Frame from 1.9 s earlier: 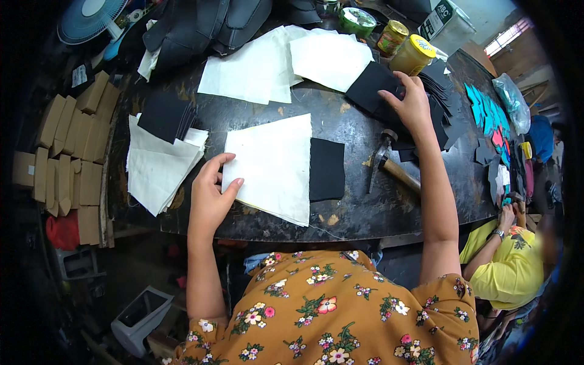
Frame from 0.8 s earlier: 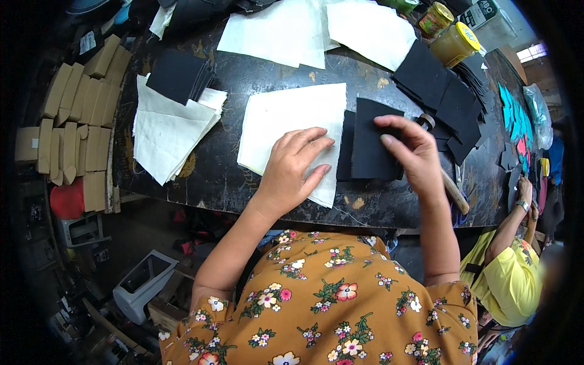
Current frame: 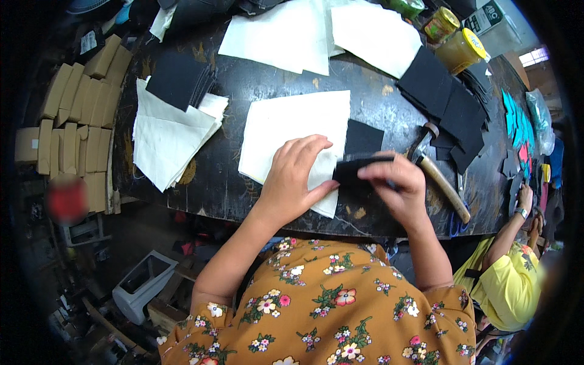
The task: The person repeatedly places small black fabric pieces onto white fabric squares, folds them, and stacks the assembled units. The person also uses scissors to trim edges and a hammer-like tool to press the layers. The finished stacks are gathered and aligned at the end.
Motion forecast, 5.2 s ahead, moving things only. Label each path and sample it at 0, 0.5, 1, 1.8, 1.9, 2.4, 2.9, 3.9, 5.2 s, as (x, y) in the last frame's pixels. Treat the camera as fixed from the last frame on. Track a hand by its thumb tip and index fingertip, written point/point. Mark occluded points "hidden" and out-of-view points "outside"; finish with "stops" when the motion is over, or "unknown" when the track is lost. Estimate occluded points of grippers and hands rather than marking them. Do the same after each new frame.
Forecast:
small black fabric piece: (358, 168) (360, 154) (357, 154) (362, 155) stops
white fabric sheet: (375, 38) (375, 38) (375, 38) (370, 27) (358, 24) (335, 24) (404, 13) (347, 144) (299, 146)
left hand: (334, 184)/(328, 142) (335, 185)/(341, 152) (334, 181)/(332, 146) (349, 7)/outside (332, 2)/outside (316, 7)/(302, 3) (307, 21)/(291, 23) (336, 120)/(318, 73) (265, 146)/(271, 118)
right hand: (370, 181)/(362, 173) (365, 157)/(359, 137) (350, 168)/(341, 131) (408, 55)/(405, 35) (409, 56)/(406, 36) (356, 79)/(379, 17) (440, 4)/outside (392, 211)/(395, 187) (354, 186)/(355, 156)

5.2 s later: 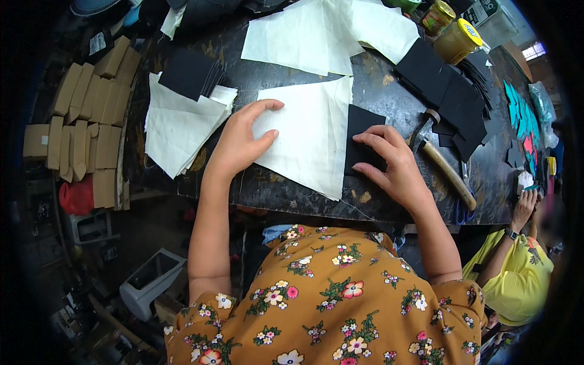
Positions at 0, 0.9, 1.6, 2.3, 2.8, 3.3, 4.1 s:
small black fabric piece: (459, 105) (462, 109) (465, 120) (365, 130) (363, 130) (360, 133) (351, 136)
left hand: (273, 134)/(278, 107) (264, 134)/(263, 103) (340, 150)/(343, 118) (333, 154)/(333, 115) (339, 163)/(332, 113) (341, 167)/(334, 112) (339, 168)/(339, 143)
right hand: (360, 172)/(359, 141) (463, 110)/(476, 97) (474, 98)/(474, 93) (366, 153)/(361, 141) (364, 158)/(358, 143) (374, 149)/(365, 124) (351, 142)/(344, 121)

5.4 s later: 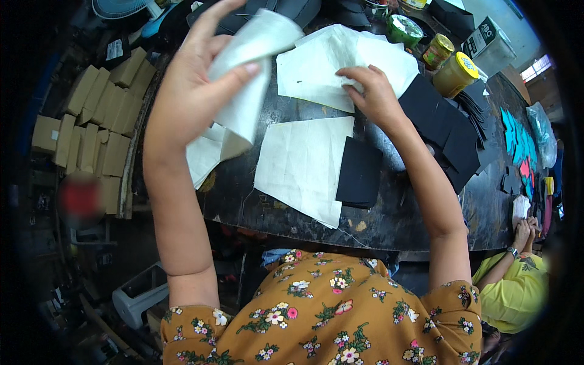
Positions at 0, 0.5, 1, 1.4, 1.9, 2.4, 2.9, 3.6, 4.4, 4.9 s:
small black fabric piece: hidden hidden hidden (461, 143) (460, 143) (460, 150) (373, 169) (358, 184) (355, 170) (358, 176)
white fabric sheet: (248, 78) (319, 159) (308, 167) (306, 165) stops
left hand: (259, 69)/(241, 6) (297, 157)/(277, 106) (271, 170)/(272, 155) (269, 173)/(269, 157) (260, 170)/(252, 145) (267, 169)/(262, 145) (328, 193)/(335, 179) (337, 200)/(332, 175) (337, 200)/(344, 179) (335, 198)/(336, 173)
right hand: (344, 88)/(339, 75) (357, 151)/(354, 121) (346, 138)/(347, 113) (374, 131)/(378, 108) (465, 143)/(477, 138) (472, 136)/(471, 129) (388, 168)/(382, 153) (371, 193)/(362, 185) (361, 165)/(358, 151) (401, 81)/(403, 69)

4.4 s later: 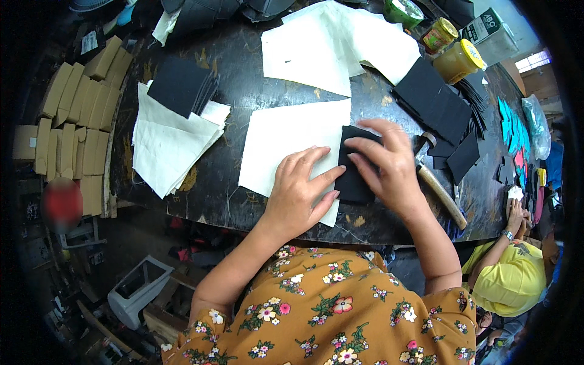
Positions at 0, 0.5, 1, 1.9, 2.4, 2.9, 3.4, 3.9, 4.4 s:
white fabric sheet: hidden (331, 35) (331, 35) (250, 34) (183, 67) (307, 45) (417, 30) (433, 130) (304, 164)
white fabric sheet with dark mark: (304, 58) (304, 58) (305, 58) (239, 63) (172, 92) (278, 63) (277, 65) stops
left hand: (333, 194)/(340, 171) (331, 192)/(332, 165) (276, 48)/(255, 34) (215, 25)/(222, 17) (150, 31)/(161, 21) (244, 16)/(238, 25) (241, 44)/(236, 41) (362, 141)/(354, 75) (268, 144)/(253, 113)
right hand: (359, 155)/(356, 140) (401, 64)/(404, 51) (350, 62)/(340, 51) (324, 39)/(320, 17) (320, 15)/outside outside/(353, 11) (474, 16)/(461, 9) (509, 91)/(481, 59) (345, 114)/(349, 111)

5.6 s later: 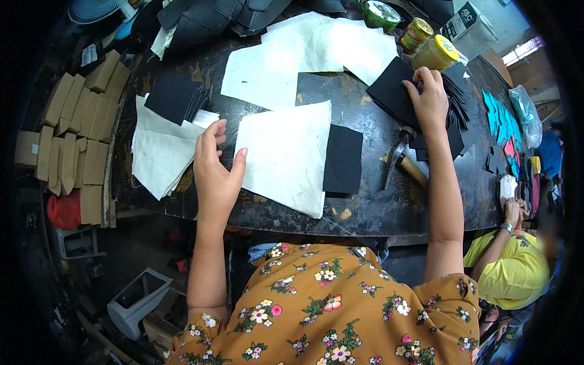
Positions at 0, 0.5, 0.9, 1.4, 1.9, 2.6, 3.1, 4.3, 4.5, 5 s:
small black fabric piece: (392, 87) (395, 86) (408, 95) (429, 104) (407, 110) (387, 142) (346, 154) (346, 160) stops
left hand: (241, 150)/(224, 123) (352, 75)/(356, 54) (365, 72)/(368, 62) (351, 65)/(356, 45) (399, 119)/(402, 74) (291, 144)/(296, 123) (311, 179)/(307, 152) (319, 192)/(326, 164) (319, 191)/(326, 166) (255, 145)/(229, 116)
right hand: (403, 83)/(417, 77) (405, 77)/(412, 69) (424, 85)/(427, 79) (452, 96)/(454, 92) (423, 104)/(427, 99) (398, 146)/(399, 128) (353, 165)/(351, 148) (350, 164)/(340, 147) (353, 157)/(347, 138) (414, 182)/(424, 162)

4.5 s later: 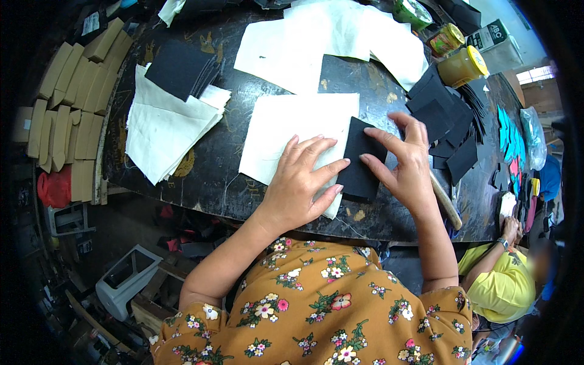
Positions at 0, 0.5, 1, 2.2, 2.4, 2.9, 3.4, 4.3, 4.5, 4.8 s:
small black fabric piece: (364, 159) (360, 156) (360, 156) (360, 156) (360, 156) (360, 156) (350, 162) (365, 148) (369, 156) (205, 61)
white fabric sheet: (294, 146) (294, 146) (294, 146) (301, 149) (299, 149) (300, 145) (300, 145) (310, 151) (310, 172) (157, 131)
hammer with wooden handle: (441, 193) (441, 193) (450, 170) (405, 203) (397, 202) (420, 196) (441, 198) stops
stack of layered white and black fabric: (310, 153) (310, 153) (310, 153) (311, 157) (310, 157) (313, 153) (315, 153) (321, 153) (325, 165) (160, 121)
left hand: (334, 189)/(345, 163) (269, 130)/(242, 95) (275, 125)/(261, 99) (275, 128)/(260, 112) (276, 128)/(260, 115) (275, 125)/(262, 114) (275, 122)/(264, 109) (310, 115)/(321, 95) (313, 138)/(352, 122) (123, 112)/(134, 66)
right hand: (374, 157)/(371, 135) (427, 188)/(440, 170) (424, 190)/(431, 171) (394, 218)/(400, 200) (393, 217)/(395, 197) (421, 209)/(429, 200) (380, 187)/(393, 181) (383, 153)/(390, 130) (386, 150)/(397, 123) (393, 145)/(399, 119)

